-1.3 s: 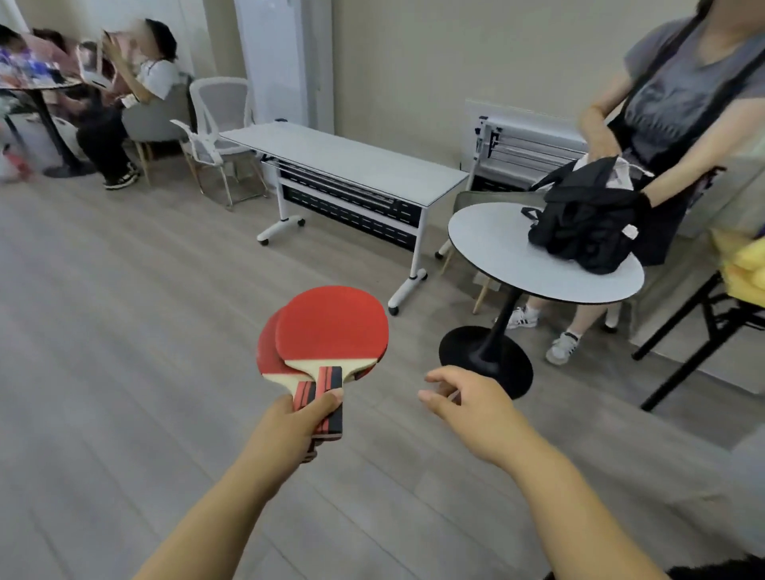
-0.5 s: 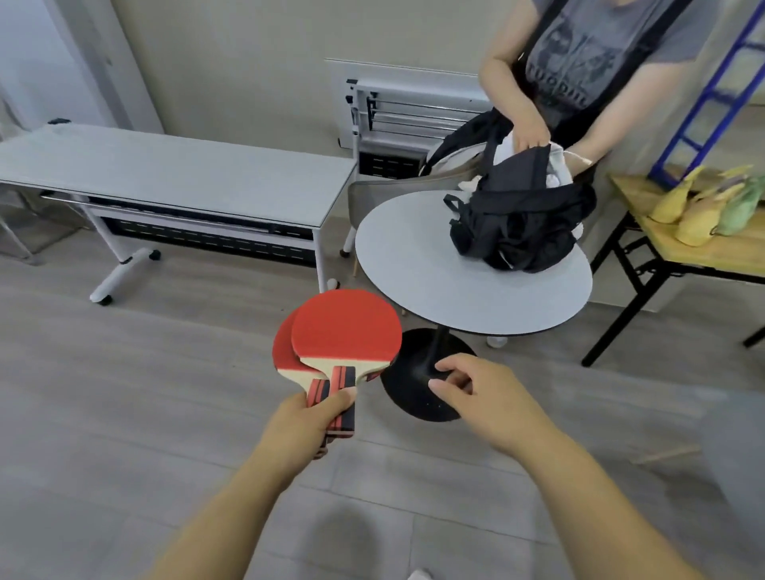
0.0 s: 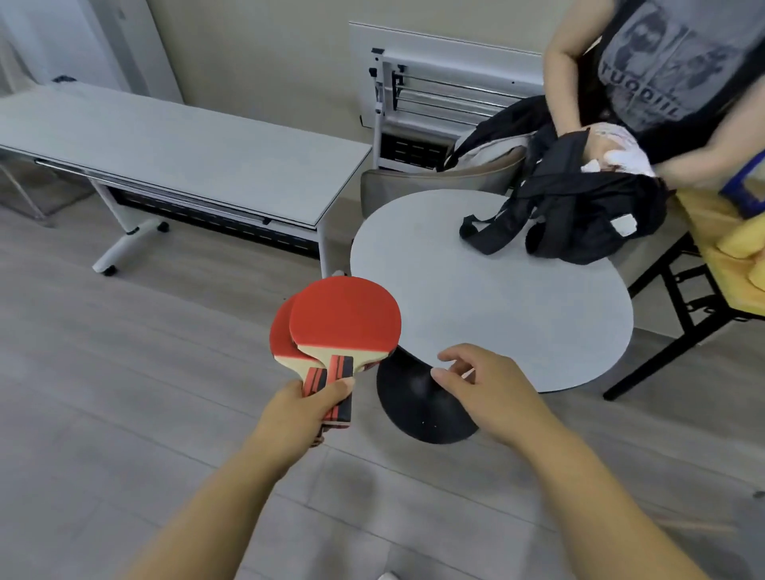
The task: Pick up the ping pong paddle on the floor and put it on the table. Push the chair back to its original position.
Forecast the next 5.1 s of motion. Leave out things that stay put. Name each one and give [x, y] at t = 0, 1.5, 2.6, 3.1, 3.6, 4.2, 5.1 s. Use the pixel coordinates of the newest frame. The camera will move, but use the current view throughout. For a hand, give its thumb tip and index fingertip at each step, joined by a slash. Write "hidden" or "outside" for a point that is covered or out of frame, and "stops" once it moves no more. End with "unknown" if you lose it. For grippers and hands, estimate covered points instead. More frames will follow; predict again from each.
stack of red ping pong paddles: [338, 335] [408, 239] [403, 243] [408, 234] [414, 232] hidden hidden
left hand: [348, 378]/[330, 401] [410, 273]/[387, 277] [394, 275]/[384, 277] [402, 256]/[382, 250] [466, 278]/[458, 270] outside unknown
right hand: [435, 366]/[435, 357] [463, 258]/[464, 261] [462, 260]/[461, 262] [469, 256]/[470, 258] [516, 311]/[524, 314] outside unknown

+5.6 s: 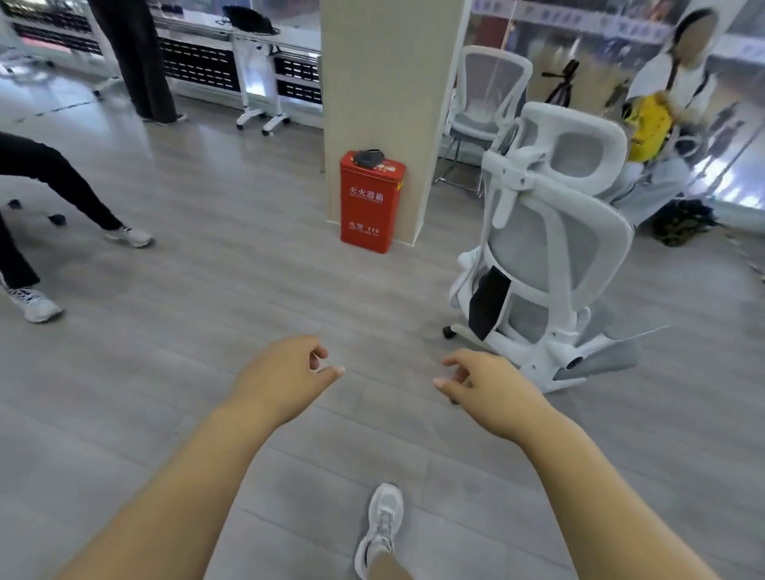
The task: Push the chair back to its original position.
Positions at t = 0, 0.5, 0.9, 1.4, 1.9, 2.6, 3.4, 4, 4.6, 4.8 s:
white office chair with headrest: [547, 251] [547, 251] [547, 251] [529, 248] [545, 233] [544, 199] [504, 140] [505, 116] [508, 104] [509, 102]
left hand: [341, 363]/[327, 354] [389, 220]/[380, 219] [424, 177]/[420, 176] [497, 164]/[505, 148] [520, 168]/[531, 154] [524, 147]/[528, 143] [478, 115]/[481, 113] [481, 99]/[482, 98] [486, 90]/[486, 89] [486, 90]/[487, 87]
right hand: [433, 374]/[440, 358] [455, 219]/[461, 217] [492, 189]/[498, 194] [556, 212]/[571, 195] [573, 202]/[587, 185] [592, 180]/[598, 167] [539, 126]/[543, 118] [536, 106]/[539, 99] [538, 97]/[538, 90] [537, 97]/[539, 90]

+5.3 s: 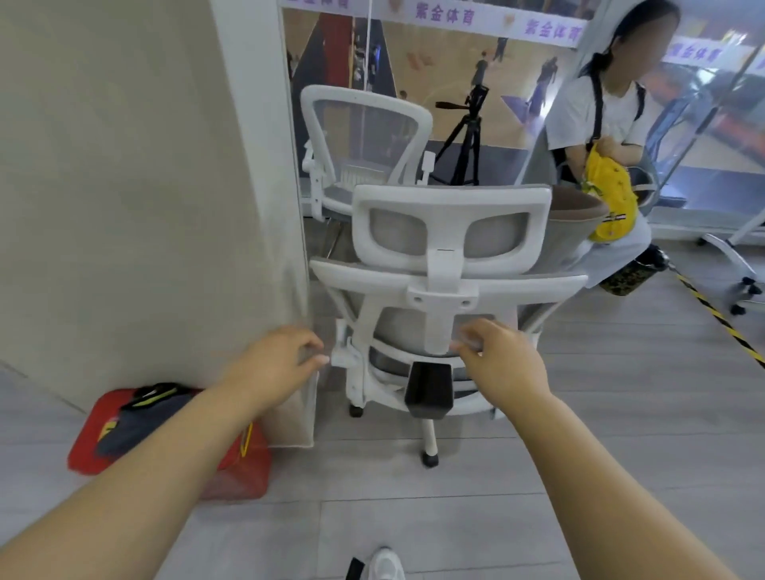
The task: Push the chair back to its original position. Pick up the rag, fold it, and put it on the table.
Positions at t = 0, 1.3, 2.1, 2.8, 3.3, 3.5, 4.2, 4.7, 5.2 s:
gray and yellow-green rag: [143, 417] [143, 417] [101, 416] [81, 428] [91, 362] [103, 361] [306, 559] outside hidden
left hand: [328, 355]/[320, 348] [104, 436]/[89, 437] [94, 394]/[81, 400] [66, 389]/[60, 396] [20, 302]/[5, 311] [16, 284]/[1, 301] [206, 480]/[212, 446] unknown
right hand: [457, 334]/[460, 327] [194, 405]/[204, 399] [112, 424]/[136, 411] [88, 443]/[124, 409] [111, 368]/[115, 363] [128, 354]/[126, 343] [279, 571]/outside unknown

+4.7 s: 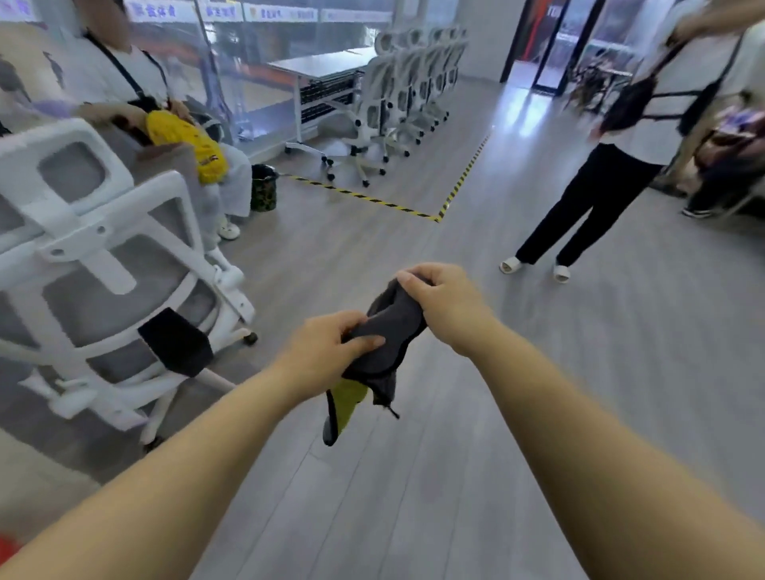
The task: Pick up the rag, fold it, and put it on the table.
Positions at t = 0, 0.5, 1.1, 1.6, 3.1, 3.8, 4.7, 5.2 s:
gray and yellow-green rag: [377, 353] [538, 390] [699, 345] outside outside outside outside outside
left hand: [382, 336]/[373, 345] [566, 271]/[552, 304] [718, 298]/[714, 298] outside outside outside outside outside
right hand: [401, 272]/[392, 293] [568, 348]/[584, 334] [759, 301]/[728, 338] outside outside outside outside outside

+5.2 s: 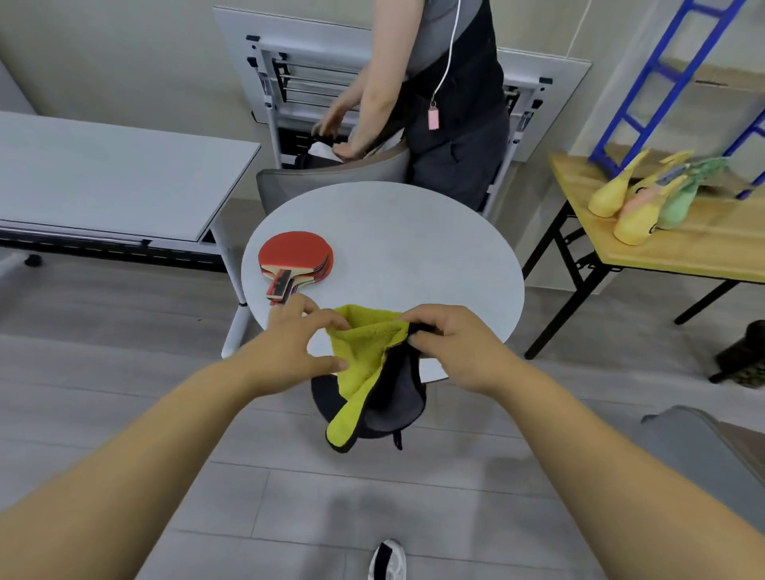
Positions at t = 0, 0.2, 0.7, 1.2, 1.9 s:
gray and yellow-green rag: [375, 373] [412, 349] [442, 283] [447, 232] [430, 310]
left hand: [350, 367]/[353, 334] [375, 331]/[367, 314] [423, 274]/[416, 258] [423, 208]/[422, 198] [405, 302]/[402, 296]
right hand: [409, 338]/[388, 334] [448, 309]/[428, 294] [477, 275]/[484, 255] [490, 222]/[482, 218] [454, 309]/[453, 305]

